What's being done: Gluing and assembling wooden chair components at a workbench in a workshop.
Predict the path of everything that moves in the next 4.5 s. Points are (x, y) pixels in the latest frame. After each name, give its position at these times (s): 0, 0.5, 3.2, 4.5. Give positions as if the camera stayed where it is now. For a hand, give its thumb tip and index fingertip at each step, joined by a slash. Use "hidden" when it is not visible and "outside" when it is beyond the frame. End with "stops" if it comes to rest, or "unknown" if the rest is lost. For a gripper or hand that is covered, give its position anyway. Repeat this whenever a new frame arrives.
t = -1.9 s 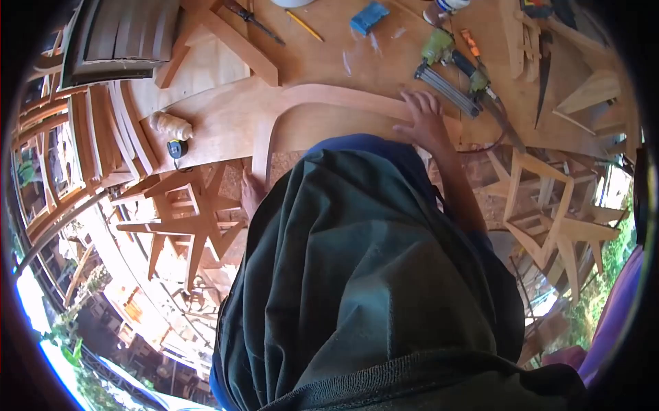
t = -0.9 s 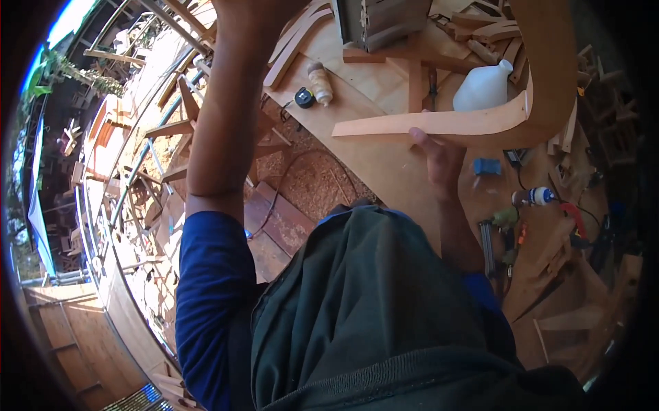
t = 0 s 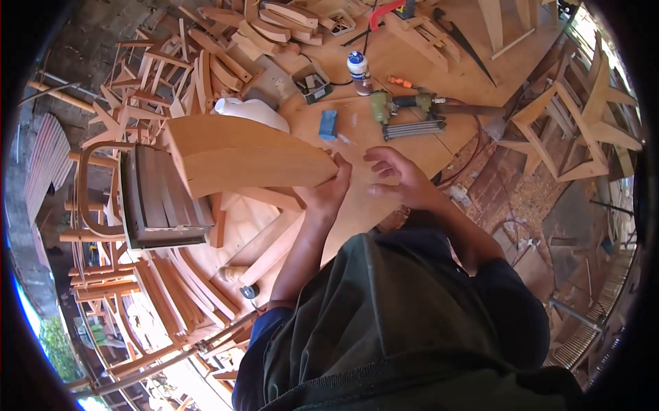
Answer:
L-shaped curved wooden chair piece: (288, 166) (375, 149) (371, 161) (368, 145)
curved wooden chair leg: (204, 283) (204, 283) (191, 264) (517, 234)
left hand: (338, 154)/(326, 151) (397, 160)/(374, 140) (250, 299)/(232, 301) (391, 234)/(391, 201)
right hand: (369, 198)/(364, 160) (387, 165)/(356, 89) (396, 77)/(421, 41) (471, 290)/(490, 157)

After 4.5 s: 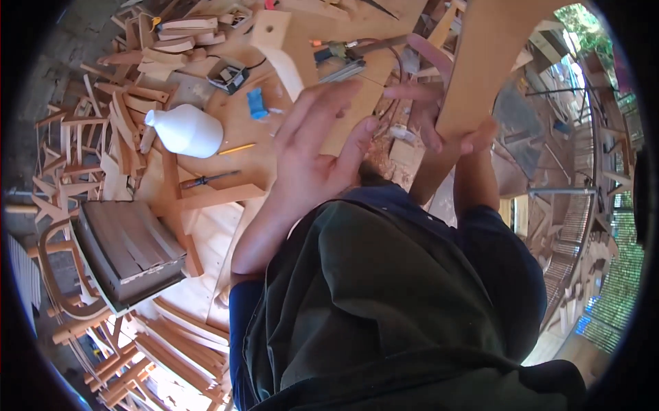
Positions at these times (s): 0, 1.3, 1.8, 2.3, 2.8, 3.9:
L-shaped curved wooden chair piece: (288, 74) (288, 74) (288, 74) (288, 74) (288, 74) (320, 89)
curved wooden chair leg: (476, 72) (406, 2) outside (370, 12) (384, 12) (362, 10)
left hand: (369, 124)/(355, 88) (393, 72)/(395, 58) (370, 26)/(366, 24) (367, 70)/(370, 62) (386, 82)/(375, 62) (326, 40)/(265, 33)
right hand: (468, 144)/(419, 35) (431, 80)/(399, 71) (420, 43)/(376, 25) (415, 76)/(381, 71) (418, 76)/(383, 66) (379, 31)/(361, 7)

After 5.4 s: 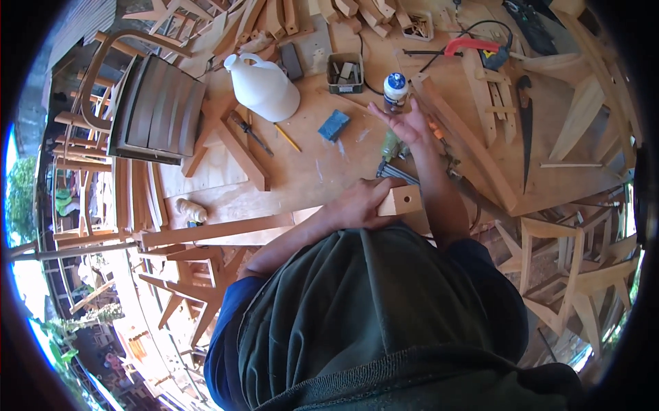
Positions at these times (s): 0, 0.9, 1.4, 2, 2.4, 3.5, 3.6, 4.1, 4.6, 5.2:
glue bottle with blue cap: (395, 92) (537, 109) (485, 159) (467, 169) (477, 166) (461, 170) (453, 171) (484, 157) (474, 158) (459, 161)
left hand: (398, 219)/(404, 184) (414, 217)/(417, 179) (418, 215)/(419, 173) stops
right hand: (409, 95)/(384, 96) (584, 124)/(533, 64) (571, 157)/(528, 77) (532, 149)/(490, 81) (533, 138)/(492, 76) (499, 143)/(483, 88) (494, 148)/(479, 91) (549, 146)/(528, 112) (538, 144)/(503, 89) (518, 136)/(474, 87)

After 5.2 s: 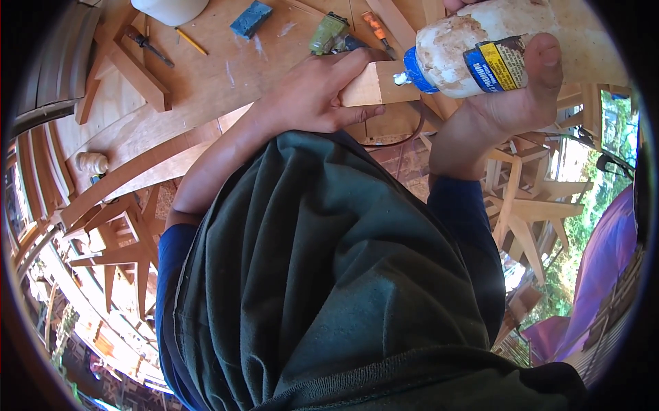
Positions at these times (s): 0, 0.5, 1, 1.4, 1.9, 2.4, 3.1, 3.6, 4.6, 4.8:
glue bottle with blue cap: (499, 51) (526, 71) (513, 65) (482, 49) (477, 44) (475, 28) (499, 37) (510, 51) (522, 68) (514, 67)
left hand: (378, 112)/(382, 63) (378, 111)/(380, 64) (380, 113)/(379, 64) (379, 113)/(376, 67) (380, 113)/(370, 72) (377, 114)/(375, 68) (379, 112)/(381, 63) stops
right hand: (563, 56)/outside (594, 107)/(548, 14) (565, 83)/(522, 19) (559, 68)/outside (518, 4)/outside (530, 27)/(516, 5) (552, 61)/outside (568, 75)/outside (569, 99)/(538, 18) (559, 95)/(528, 22)

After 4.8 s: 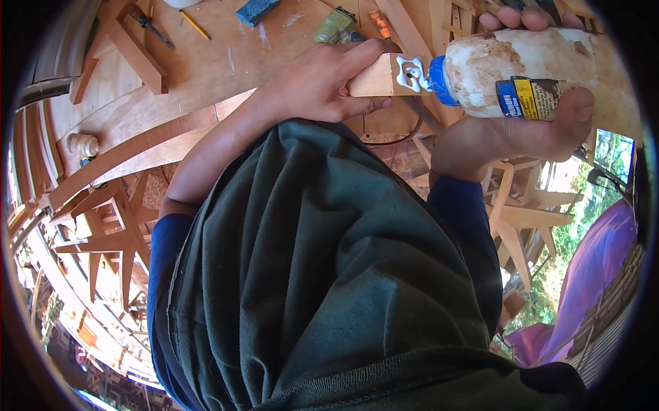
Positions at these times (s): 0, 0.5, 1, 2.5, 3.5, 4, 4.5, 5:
L-shaped curved wooden chair piece: (215, 113) (214, 113) (215, 112) (206, 112) (181, 111) (151, 121) (152, 103) (185, 27)
glue bottle with blue cap: (523, 74) (506, 62) (490, 42) (475, 23) outside outside outside outside
left hand: (380, 104)/(388, 57) (385, 104)/(389, 58) (383, 106)/(389, 62) (368, 105)/(378, 51) (318, 103)/(309, 49) (289, 91)/(259, 8) (306, 70)/(299, 17) (329, 22)/outside
right hand: (564, 104)/(540, 33) (530, 83)/(500, 30) (541, 63)/(514, 6) (521, 36)/outside outside outside outside outside

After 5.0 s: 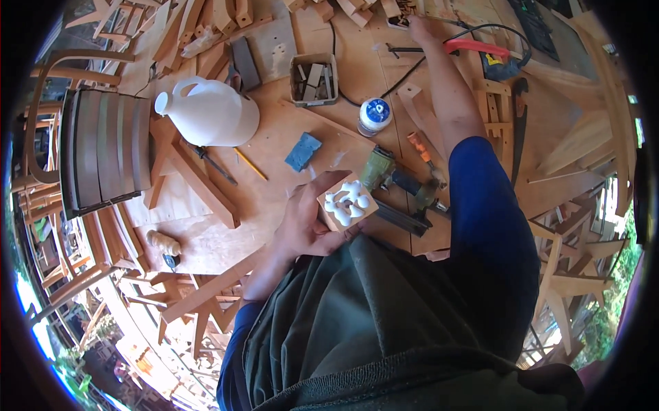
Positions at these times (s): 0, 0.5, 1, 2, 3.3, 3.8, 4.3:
L-shaped curved wooden chair piece: (250, 264) (251, 251) (254, 285) (259, 306) (265, 307) stops
small wooden dowel: hidden hidden (519, 159) (419, 297) (417, 261) stops
left hand: (360, 228)/(344, 177) (355, 230)/(338, 172) (383, 249)/(372, 194) (406, 261)/(402, 214) (404, 252)/(407, 212) stops
right hand: (409, 22)/(405, 15) (422, 5)/(419, 5) (541, 171)/(537, 136) (440, 296)/(437, 303) (413, 269)/(415, 280) (413, 267)/(420, 266) (414, 268)/(420, 265)

